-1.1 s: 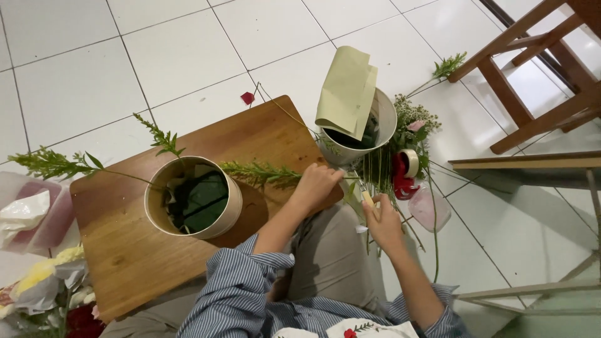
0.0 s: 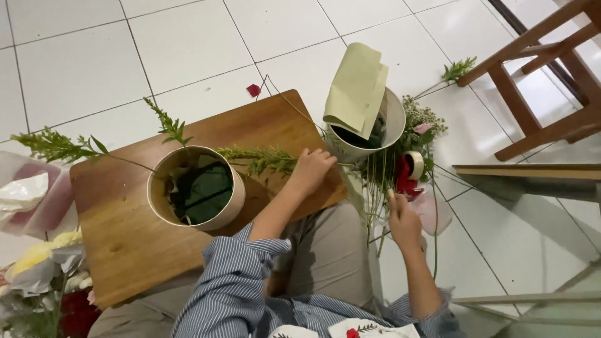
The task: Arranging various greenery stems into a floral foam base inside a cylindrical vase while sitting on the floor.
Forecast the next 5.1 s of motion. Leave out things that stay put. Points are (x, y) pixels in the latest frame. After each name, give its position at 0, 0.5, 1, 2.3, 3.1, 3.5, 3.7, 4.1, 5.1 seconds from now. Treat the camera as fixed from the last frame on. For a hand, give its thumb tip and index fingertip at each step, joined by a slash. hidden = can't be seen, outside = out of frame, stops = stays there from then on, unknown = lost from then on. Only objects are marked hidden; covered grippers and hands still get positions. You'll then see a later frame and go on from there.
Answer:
long leafy greenery stem: (263, 160) (267, 151) (288, 147) (261, 80) (352, 94) (338, 86) (290, 73) (239, 81) (232, 88)
bushy greenery sprig: (61, 147) (61, 147) (61, 147) (112, 140) (120, 136) (120, 136) (120, 136) (138, 135) (89, 136)
pale yellow cutter: (392, 198) (382, 224) hidden hidden hidden hidden hidden hidden hidden
left hand: (326, 165)/(333, 164) (343, 175)/(340, 176) (341, 197)/(340, 198) (144, 177)/(138, 177) (278, 194)/(279, 179) (237, 194)/(234, 189) (173, 166)/(98, 168) (197, 171)/(164, 143) (157, 153)/(168, 153)
right hand: (389, 199)/(389, 198) (386, 208)/(393, 203) (324, 169)/(315, 169) (218, 137)/(220, 138) (317, 108)/(321, 111) (283, 113)/(289, 113) (235, 130)/(247, 132) (208, 139)/(220, 145) (213, 147)/(228, 161)

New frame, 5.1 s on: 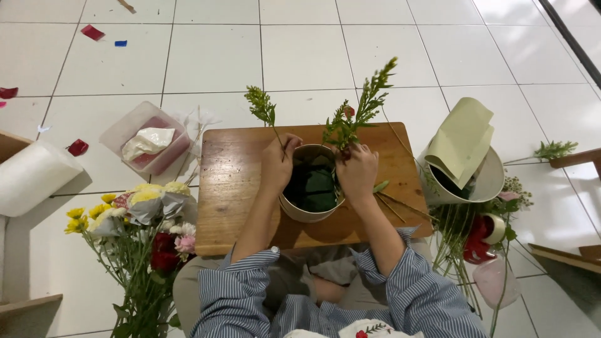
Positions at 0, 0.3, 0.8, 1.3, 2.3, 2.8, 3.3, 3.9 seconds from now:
long leafy greenery stem: (369, 103) (373, 113) (378, 109) (353, 94) (370, 113) stops
bushy greenery sprig: (263, 108) (290, 119) (301, 107) (290, 100) (283, 101) (283, 122) stops
short slender greenery sprig: (336, 124) (336, 124) (317, 113) (306, 110) (335, 118) stops
left hand: (296, 138)/(301, 141) (312, 150)/(301, 139) (319, 151)/(317, 144) (314, 150)/(306, 145) (295, 158)/(289, 155) (267, 200)/(263, 193) (151, 264)/(154, 258) (167, 301)/(153, 290)
right hand: (335, 147)/(342, 163) (334, 147)/(343, 149) (337, 145)/(344, 150) (327, 143)/(336, 143) (355, 172)/(359, 162) (389, 196)/(386, 186) (325, 227)/(317, 216) (219, 256)/(218, 249)

